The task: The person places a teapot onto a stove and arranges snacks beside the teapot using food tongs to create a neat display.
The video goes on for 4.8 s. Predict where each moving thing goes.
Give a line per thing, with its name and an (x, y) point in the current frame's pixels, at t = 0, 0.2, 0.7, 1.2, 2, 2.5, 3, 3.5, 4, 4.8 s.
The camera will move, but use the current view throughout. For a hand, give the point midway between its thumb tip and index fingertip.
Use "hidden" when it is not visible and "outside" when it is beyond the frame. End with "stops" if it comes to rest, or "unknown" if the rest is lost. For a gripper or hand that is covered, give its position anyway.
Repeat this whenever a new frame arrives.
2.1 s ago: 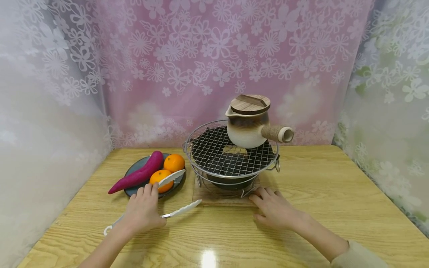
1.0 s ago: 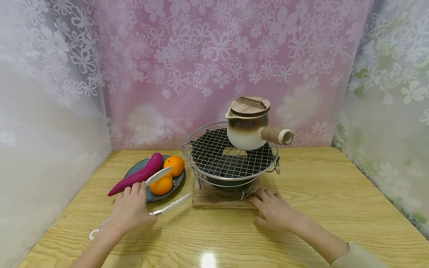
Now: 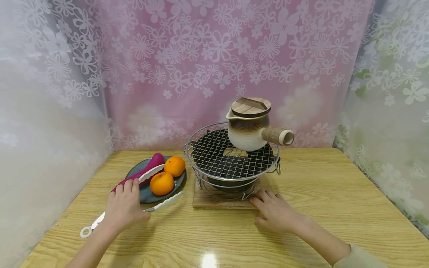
left hand: (148, 195) (146, 195) (144, 194) (144, 194) (144, 198) (143, 202) (144, 205) (143, 204) (144, 201) (143, 199)

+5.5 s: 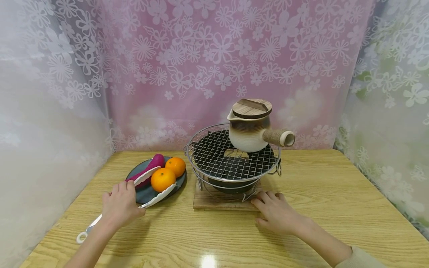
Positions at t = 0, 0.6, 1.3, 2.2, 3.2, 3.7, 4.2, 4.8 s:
white-tipped metal food tongs: (131, 198) (127, 195) (130, 186) (134, 177) (144, 172) (154, 171) (165, 170) (180, 168)
orange mandarin: (163, 180) (164, 176) (168, 165) (175, 155) (188, 151) (197, 149) (208, 150) (224, 150)
left hand: (143, 197) (141, 193) (144, 183) (150, 173) (161, 168) (170, 166) (180, 165) (193, 163)

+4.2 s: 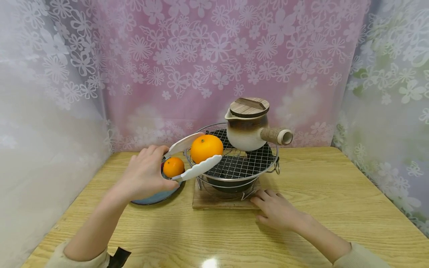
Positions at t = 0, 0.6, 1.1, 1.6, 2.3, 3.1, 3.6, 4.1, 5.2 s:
white-tipped metal food tongs: (164, 170) (178, 169) (191, 170) (201, 170) (210, 170) (211, 170) (211, 171) (211, 172) (181, 169)
orange mandarin: (206, 150) (222, 150) (234, 151) (246, 154) (255, 154) stops
left hand: (178, 165) (191, 163) (204, 164) (214, 164) (223, 166) (224, 166) (224, 168) (224, 169) (195, 164)

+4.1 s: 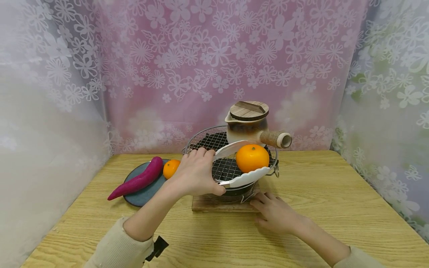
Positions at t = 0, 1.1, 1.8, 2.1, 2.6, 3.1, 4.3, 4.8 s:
white-tipped metal food tongs: (211, 174) (181, 171) (165, 167) (159, 164) (150, 165) (145, 166) (140, 181) (143, 182)
left hand: (223, 171) (195, 166) (179, 161) (173, 159) (162, 160) (154, 163) (153, 180) (155, 182)

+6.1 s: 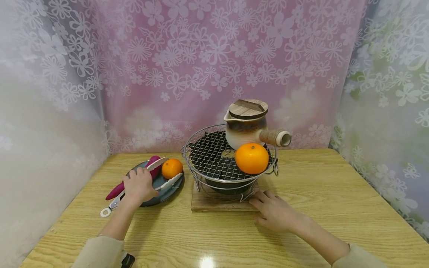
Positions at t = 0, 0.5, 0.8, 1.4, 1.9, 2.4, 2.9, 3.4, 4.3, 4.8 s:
white-tipped metal food tongs: (145, 184) (146, 184) (147, 184) (145, 183) (142, 181) (137, 180) (135, 175) (134, 173) (131, 169) (135, 165)
orange mandarin: (172, 169) (172, 169) (172, 169) (172, 168) (170, 164) (166, 161) (165, 156) (165, 154) (163, 146) (170, 142)
left hand: (156, 183) (158, 183) (158, 184) (156, 182) (154, 181) (149, 178) (148, 175) (147, 173) (143, 165) (147, 161)

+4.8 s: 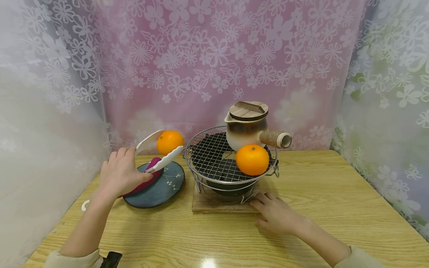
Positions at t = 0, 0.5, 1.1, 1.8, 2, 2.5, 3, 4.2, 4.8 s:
white-tipped metal food tongs: (136, 166) (142, 166) (147, 167) (153, 168) (154, 170) (158, 173) (164, 174) (171, 177) (172, 177)
orange mandarin: (171, 144) (179, 142) (185, 144) (193, 146) (196, 148) (199, 151) (207, 154) (216, 161) (217, 162)
left hand: (149, 162) (154, 161) (159, 162) (166, 164) (168, 165) (171, 167) (176, 169) (184, 173) (185, 173)

